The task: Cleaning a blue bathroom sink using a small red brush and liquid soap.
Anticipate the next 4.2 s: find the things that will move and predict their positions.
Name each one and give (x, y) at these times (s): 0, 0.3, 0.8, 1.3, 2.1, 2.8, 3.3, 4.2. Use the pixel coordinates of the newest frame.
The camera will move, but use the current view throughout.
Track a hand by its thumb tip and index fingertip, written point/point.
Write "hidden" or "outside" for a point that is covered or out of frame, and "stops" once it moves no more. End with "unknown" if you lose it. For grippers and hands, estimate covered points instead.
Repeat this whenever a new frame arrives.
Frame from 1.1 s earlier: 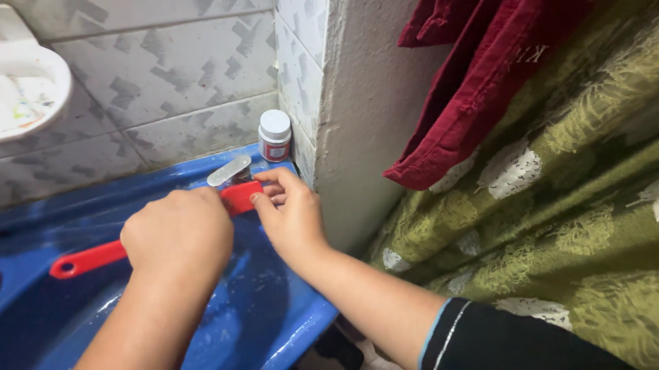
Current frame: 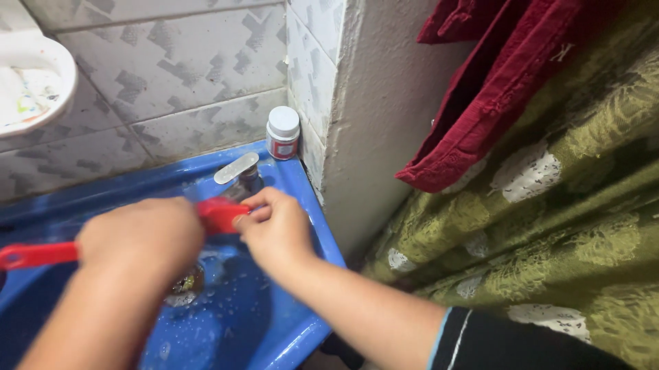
small red brush: (154, 232) (123, 242) (167, 223) (111, 241) (118, 242) (142, 223) (141, 229) (1, 311)
left hand: (176, 227)/(173, 230) (160, 231)/(151, 234) (187, 224)/(184, 223) (134, 230)/(127, 238) (140, 228)/(129, 260) (163, 205)/(162, 200) (163, 210)/(159, 205) (19, 285)/(10, 281)
right hand: (239, 219)/(244, 209) (215, 228)/(222, 220) (242, 216)/(248, 207) (208, 233)/(214, 225) (202, 199)/(192, 169) (210, 191)/(195, 167) (207, 190)/(190, 163) (145, 245)/(149, 200)

